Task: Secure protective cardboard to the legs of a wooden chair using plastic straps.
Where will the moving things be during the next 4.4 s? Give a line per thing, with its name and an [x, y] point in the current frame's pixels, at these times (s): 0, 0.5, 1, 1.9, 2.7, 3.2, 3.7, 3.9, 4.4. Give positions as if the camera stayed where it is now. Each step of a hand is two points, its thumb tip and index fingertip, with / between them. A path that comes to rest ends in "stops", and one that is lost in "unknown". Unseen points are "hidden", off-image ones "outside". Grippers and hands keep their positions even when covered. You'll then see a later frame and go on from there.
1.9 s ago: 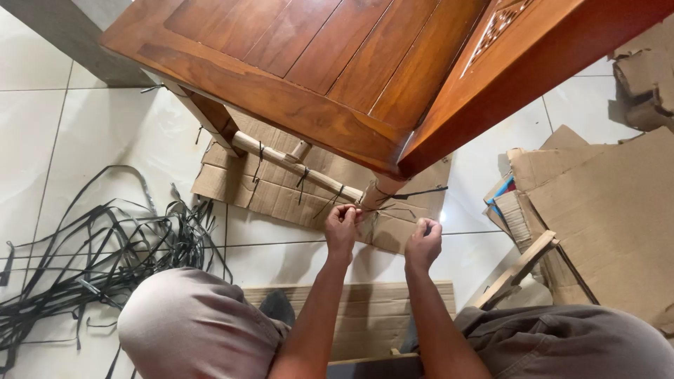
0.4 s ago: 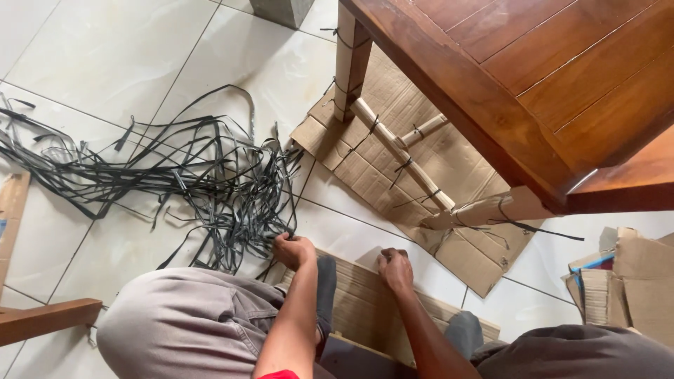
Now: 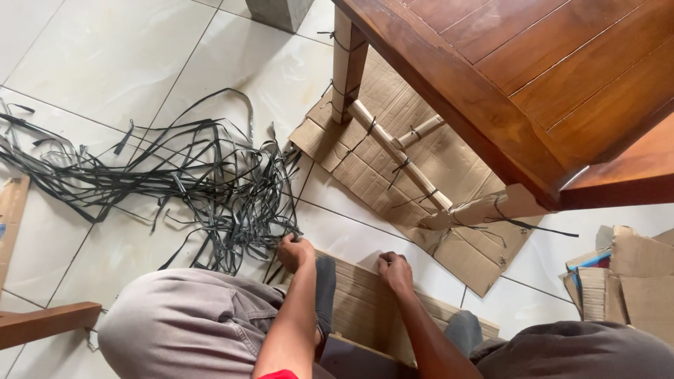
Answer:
black plastic strap: [293, 232] [313, 221] [335, 220] [414, 275] [441, 285] [450, 307] [458, 282] [448, 267] [446, 273]
left hand: [297, 239]/[294, 234] [322, 231]/[320, 235] [346, 238]/[345, 236] [416, 244]/[413, 242] [432, 258]/[428, 257] [436, 246]/[436, 247] [425, 245]/[423, 246] [417, 248]/[415, 253] [428, 243]/[424, 248]
right hand: [379, 262]/[380, 258] [381, 262]/[381, 259] [381, 257]/[382, 253] [415, 257]/[406, 265] [441, 281]/[438, 282] [479, 271]/[476, 277] [470, 258]/[464, 244] [469, 253]/[462, 241] [474, 255]/[468, 248]

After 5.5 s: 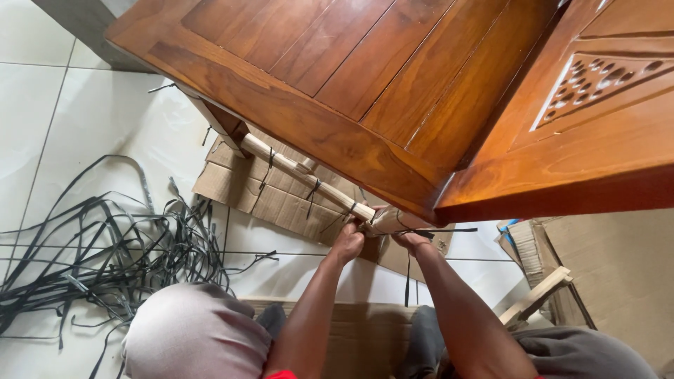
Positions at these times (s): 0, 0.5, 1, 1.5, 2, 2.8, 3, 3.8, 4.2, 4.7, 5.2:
black plastic strap: [406, 256] [404, 254] [400, 254] [376, 235] [371, 229] [367, 241] [366, 242] [368, 234] [367, 237] stops
left hand: [364, 238]/[368, 232] [361, 241]/[358, 240] [363, 240]/[359, 240] [350, 234]/[351, 230] [354, 234]/[350, 232] [369, 244]/[368, 239] [369, 246]/[367, 240] [365, 252]/[367, 245] [359, 254]/[364, 246] [363, 242]/[362, 240] [367, 236]/[363, 242]
right hand: [415, 227]/[406, 219] [417, 246]/[404, 226] [410, 234]/[410, 236] [406, 222]/[407, 226] [390, 239]/[390, 237] [371, 261]/[370, 259] [371, 266]/[367, 262] [370, 239]/[373, 234] [370, 244]/[370, 239] [373, 249]/[371, 244] [371, 245]/[371, 245]

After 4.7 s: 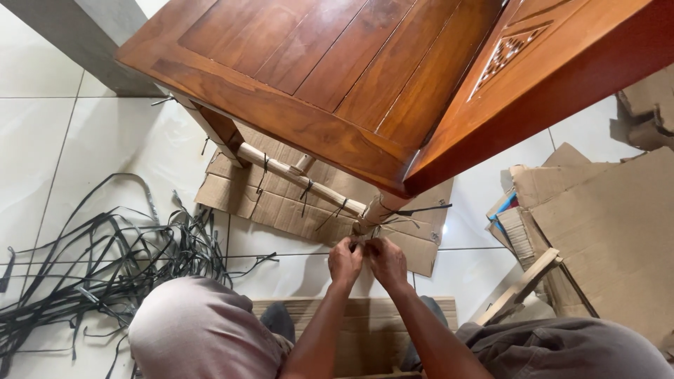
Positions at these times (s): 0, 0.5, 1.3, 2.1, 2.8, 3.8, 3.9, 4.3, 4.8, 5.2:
left hand: [360, 245]/[359, 243] [364, 239]/[362, 246] [355, 253]/[357, 250] [357, 243]/[360, 247] [358, 243]/[364, 245] [369, 250]/[372, 245] [369, 252]/[373, 247] [366, 247]/[374, 241] [361, 237]/[365, 243] [366, 235]/[367, 238]
right hand: [370, 251]/[368, 246] [368, 247]/[368, 248] [374, 252]/[374, 247] [387, 237]/[390, 243] [387, 240]/[380, 238] [371, 239]/[373, 233] [374, 239]/[374, 234] [376, 239]/[373, 232] [371, 239]/[372, 236] [375, 241]/[379, 234]

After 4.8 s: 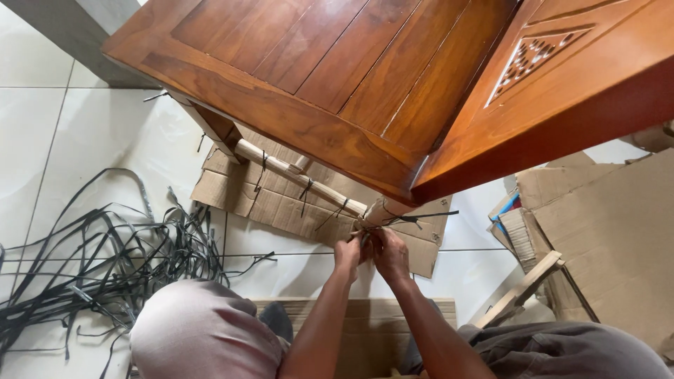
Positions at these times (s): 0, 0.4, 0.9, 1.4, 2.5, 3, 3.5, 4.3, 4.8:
wooden chair: [348, 79] [348, 79] [348, 79] [348, 79] [348, 79] [348, 79] [348, 79] [348, 79] [345, 40]
left hand: [360, 236]/[364, 242] [365, 234]/[365, 236] [369, 235]/[368, 237] [364, 238]/[363, 237] [363, 236]/[361, 240] [360, 233]/[360, 233] [345, 231]/[343, 231] [312, 180]/[314, 178] [138, 49]/[130, 54]
right hand: [370, 239]/[371, 236] [374, 240]/[378, 233] [371, 240]/[372, 243] [371, 239]/[368, 236] [372, 249]/[373, 239] [383, 238]/[386, 241] [384, 240]/[390, 247] [434, 177]/[430, 180] [414, 142]/[499, 101]

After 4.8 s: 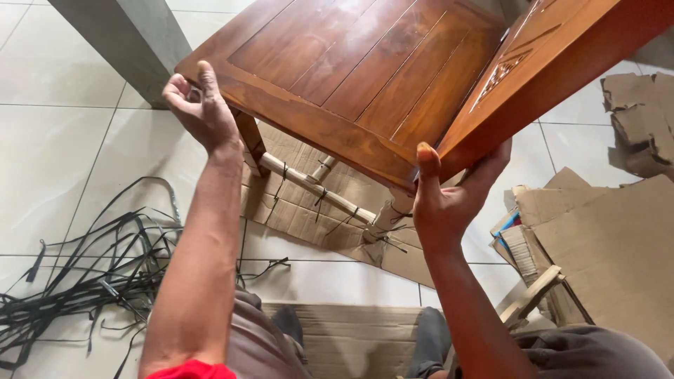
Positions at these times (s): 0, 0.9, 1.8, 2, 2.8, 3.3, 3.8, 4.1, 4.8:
wooden chair: [374, 74] [381, 54] [415, 53] [408, 65] [448, 90] [450, 88] [439, 91] [435, 73] [434, 59]
left hand: [200, 75]/[189, 79] [237, 62]/[242, 58] [304, 124]/[288, 118] [330, 161]/[310, 152] [448, 252]/[441, 203] [405, 170]/[415, 168] [322, 46]/[315, 47] [306, 32]/[311, 38] [322, 90]/[308, 87]
right hand: [426, 153]/[494, 123] [507, 107]/[556, 55] [546, 56]/[556, 51] [543, 64]/[556, 68] [486, 194]/[507, 179] [516, 210]/[538, 195] [506, 219]/[532, 189] [519, 198]/[541, 164] [596, 121]/[589, 98]

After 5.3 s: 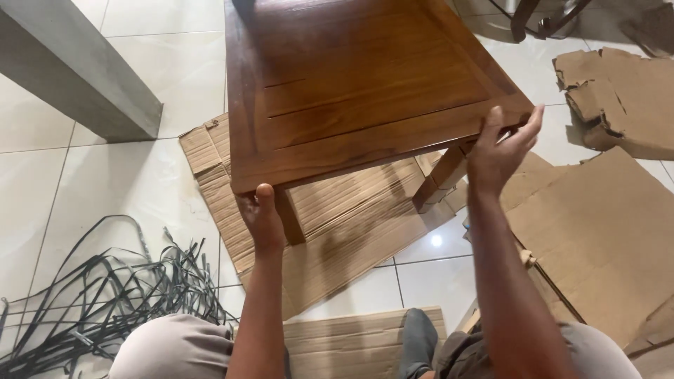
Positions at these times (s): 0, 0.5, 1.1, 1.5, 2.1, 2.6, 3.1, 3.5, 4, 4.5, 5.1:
wooden chair: [363, 74] [374, 62] [387, 56] [388, 61] [366, 82] [350, 87] [347, 92] stops
narrow curled cardboard strip: [518, 326] [518, 326] [518, 326] [518, 326] [518, 326] [518, 326] [518, 326] [518, 326] [499, 342] [577, 308] [505, 253]
left hand: [267, 185]/[248, 171] [271, 196]/[280, 175] [333, 174]/[349, 160] [355, 184]/[370, 174] [384, 219]/[395, 210] [379, 214]/[385, 215] [373, 254]/[372, 254] [389, 270]/[386, 273] [399, 277]/[395, 280] [423, 273]/[421, 271] [450, 264]/[445, 243]
right hand: [498, 109]/[536, 104] [453, 110]/[500, 103] [424, 110]/[478, 106] [433, 113]/[484, 100] [459, 140]/[491, 114] [454, 151]/[475, 129] [432, 255]/[436, 254] [482, 302]/[485, 303] [471, 337]/[493, 358] [550, 286]/[554, 295] [494, 248]/[499, 241]

